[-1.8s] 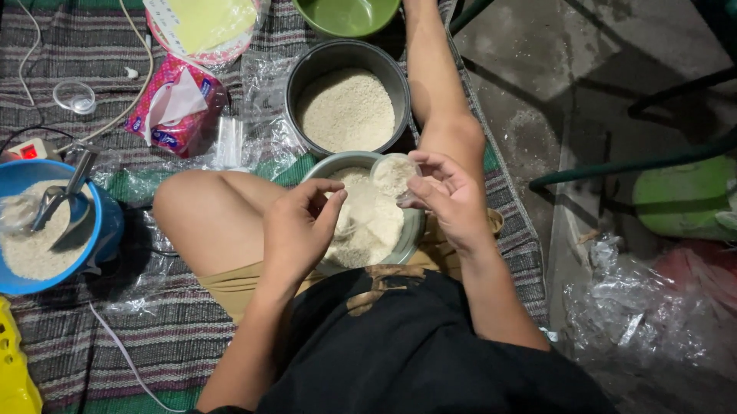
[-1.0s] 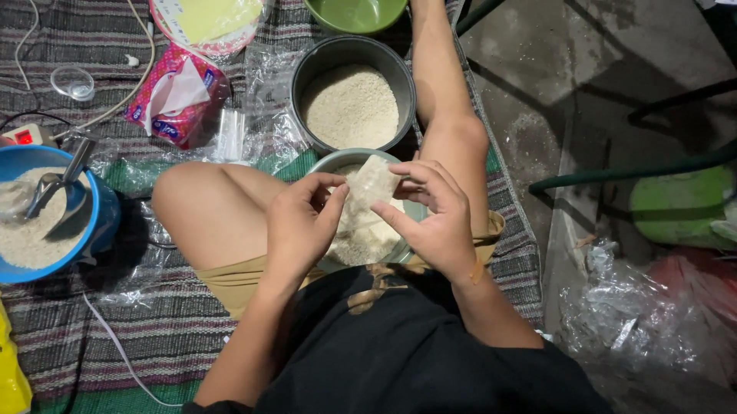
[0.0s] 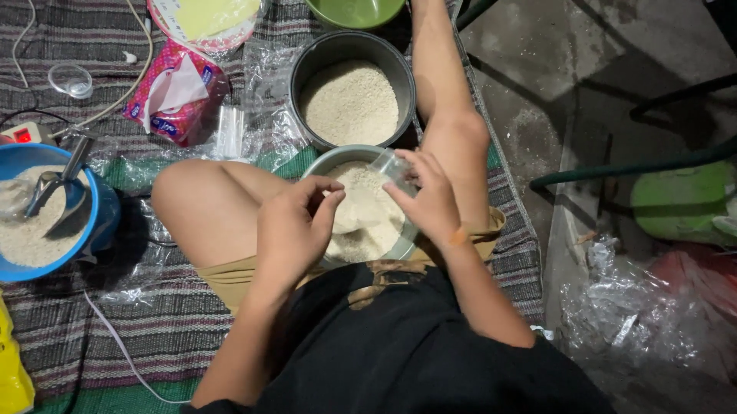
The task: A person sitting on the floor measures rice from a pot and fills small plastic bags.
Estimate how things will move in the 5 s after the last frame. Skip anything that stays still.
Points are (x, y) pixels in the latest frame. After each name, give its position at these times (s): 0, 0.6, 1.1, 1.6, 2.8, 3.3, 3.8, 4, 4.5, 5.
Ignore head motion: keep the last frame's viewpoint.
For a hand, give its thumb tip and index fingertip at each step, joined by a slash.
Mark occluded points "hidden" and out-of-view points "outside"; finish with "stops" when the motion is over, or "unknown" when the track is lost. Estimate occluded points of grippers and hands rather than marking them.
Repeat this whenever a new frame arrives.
clear plastic measuring cup: (391, 170) (344, 179) (370, 217) (381, 208) (384, 181) (382, 180) (376, 182) (375, 183) (368, 187) (370, 187)
left hand: (336, 197)/(338, 189) (334, 213)/(339, 204) (335, 210)/(337, 202) (336, 203)/(338, 195) (347, 193)/(348, 186) (347, 194)/(348, 187) (346, 198)/(349, 189) stops
right hand: (383, 186)/(396, 152) (351, 180)/(341, 170) (370, 216)/(355, 193) (383, 218)/(375, 197) (393, 187)/(399, 154) (387, 192)/(398, 160) (379, 196)/(388, 162) (377, 197)/(389, 163) (374, 204)/(385, 176) (378, 206)/(388, 181)

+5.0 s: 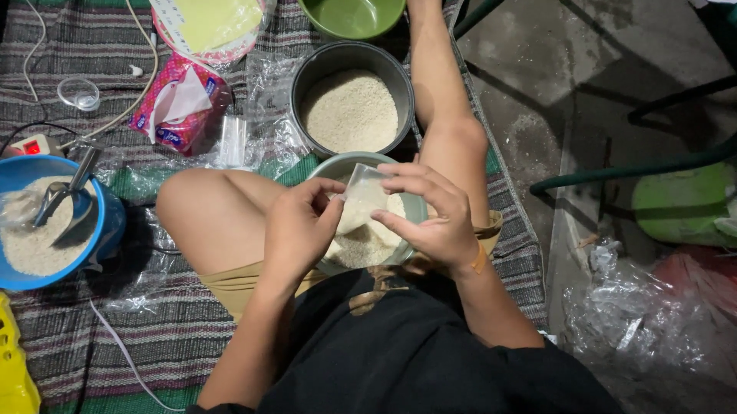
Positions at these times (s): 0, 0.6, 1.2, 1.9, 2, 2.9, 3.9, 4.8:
clear plastic measuring cup: (365, 191) (385, 187) (374, 217) (372, 219) (372, 219) (391, 198) (383, 180) (374, 186)
right hand: (373, 209)/(382, 185) (381, 199)/(381, 180) (381, 231)/(371, 211) (373, 233)/(374, 218) (372, 233)/(370, 216) (401, 198)/(400, 177) (401, 194)/(408, 160) (376, 208)/(389, 175)

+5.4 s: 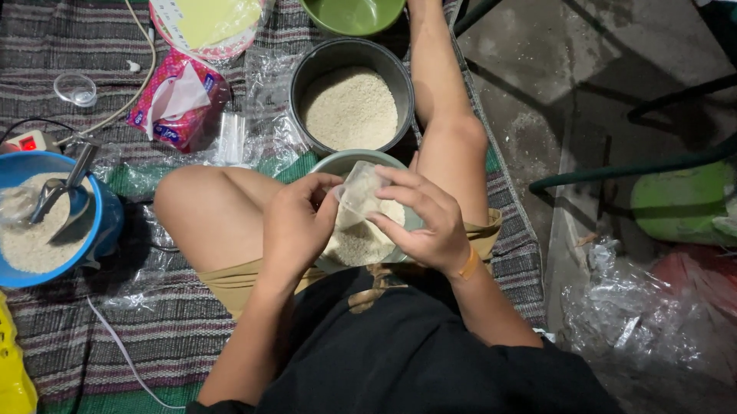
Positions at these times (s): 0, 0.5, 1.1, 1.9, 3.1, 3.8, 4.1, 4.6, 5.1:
clear plastic measuring cup: (362, 190) (388, 157) (369, 206) (393, 189) (368, 192) (379, 220) (380, 222) (399, 192) (387, 176)
right hand: (369, 212)/(375, 192) (395, 175)/(411, 153) (372, 221)/(361, 197) (407, 193)/(408, 166) (376, 216)/(384, 193) (383, 232)/(378, 212) (381, 239)/(379, 216) (408, 202)/(411, 171) (397, 194)/(410, 161)

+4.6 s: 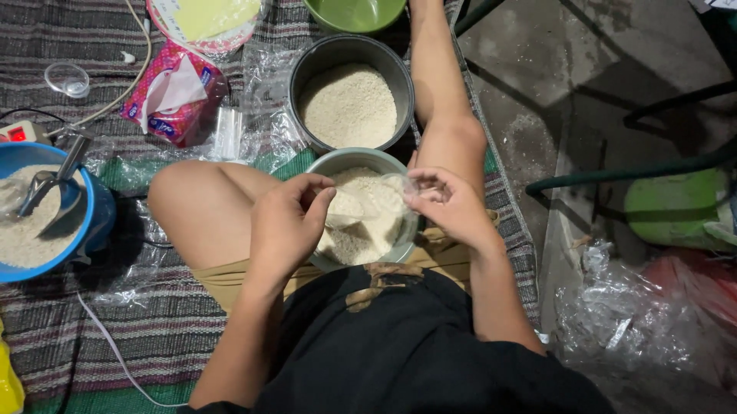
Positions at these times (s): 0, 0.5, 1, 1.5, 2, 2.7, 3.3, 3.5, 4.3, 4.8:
clear plastic measuring cup: (398, 192) (387, 175) (371, 175) (362, 185) (395, 174) hidden hidden hidden hidden hidden
small clear plastic bag of rice: (346, 208) (350, 208) (350, 208) (347, 212) (346, 208) (352, 214) (368, 223) (373, 210) (366, 204) (365, 208)
left hand: (326, 194)/(330, 187) (333, 192)/(337, 185) (334, 192)/(337, 185) (332, 193)/(336, 186) (327, 191)/(331, 185) (346, 200)/(344, 184) (367, 223)/(384, 203) (356, 188)/(368, 189) (357, 158)/(376, 166) (369, 146)/(384, 164)
right hand: (407, 201)/(411, 171) (397, 194)/(410, 161) (374, 201)/(389, 167) (369, 208)/(378, 188) (397, 193)/(411, 169) (359, 205)/(348, 204) (355, 210)/(347, 211) (370, 184)/(353, 167) (351, 253)/(353, 204) (353, 252)/(352, 216)

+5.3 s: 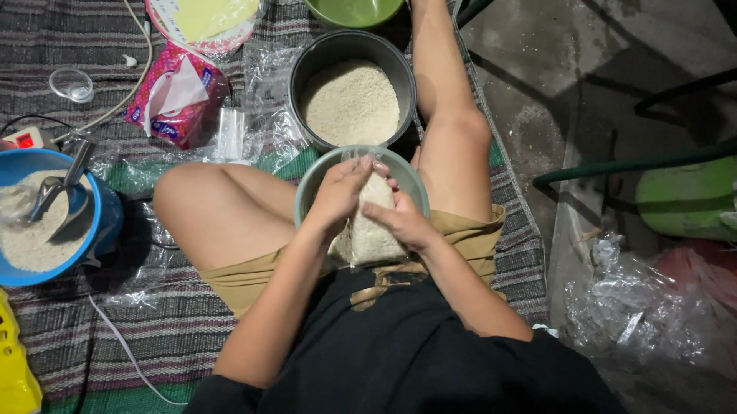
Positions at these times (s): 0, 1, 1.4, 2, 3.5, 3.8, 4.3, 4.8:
small clear plastic bag of rice: (372, 221) (373, 233) (373, 233) (373, 234) (374, 233) (375, 213) (389, 217) (387, 236)
left hand: (374, 156)/(390, 169) (377, 187)/(384, 185) (362, 176)/(373, 174) (364, 178)/(375, 176) (370, 170)/(386, 165) (371, 163)/(398, 156) (389, 196)/(401, 186) (408, 217)/(415, 211)
right hand: (361, 206)/(365, 200) (359, 206)/(357, 211) (358, 206)/(356, 212) (358, 209)/(357, 214) (353, 224)/(372, 213) (368, 223)/(365, 203) (366, 214)/(369, 213) (371, 244)/(369, 225)

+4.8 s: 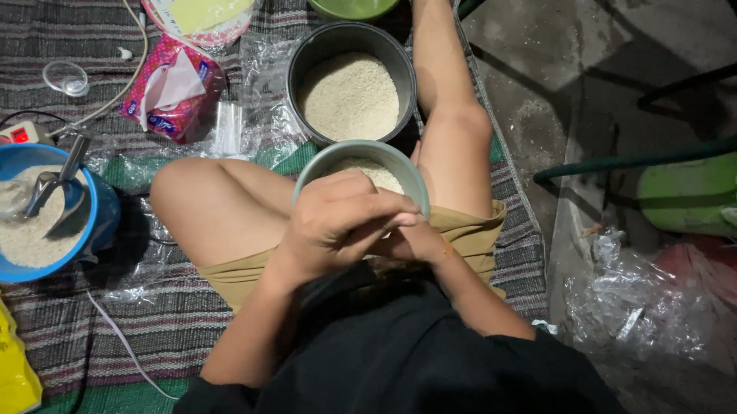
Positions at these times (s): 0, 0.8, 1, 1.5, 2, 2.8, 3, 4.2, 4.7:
small clear plastic bag of rice: (388, 233) (390, 204) (385, 204) (378, 208) (377, 216) stops
left hand: (409, 215)/(416, 209) (397, 195)/(405, 191) (381, 174)/(404, 186) (370, 171)/(408, 178) (390, 202)/(402, 198) (394, 200)/(412, 202) stops
right hand: (372, 241)/(370, 222) (380, 250)/(382, 213) (374, 249)/(372, 208) (369, 256)/(366, 213) (372, 266)/(369, 222) (367, 236)/(379, 214) (366, 233)/(377, 219) (370, 241)/(376, 215) (366, 240)/(375, 209)

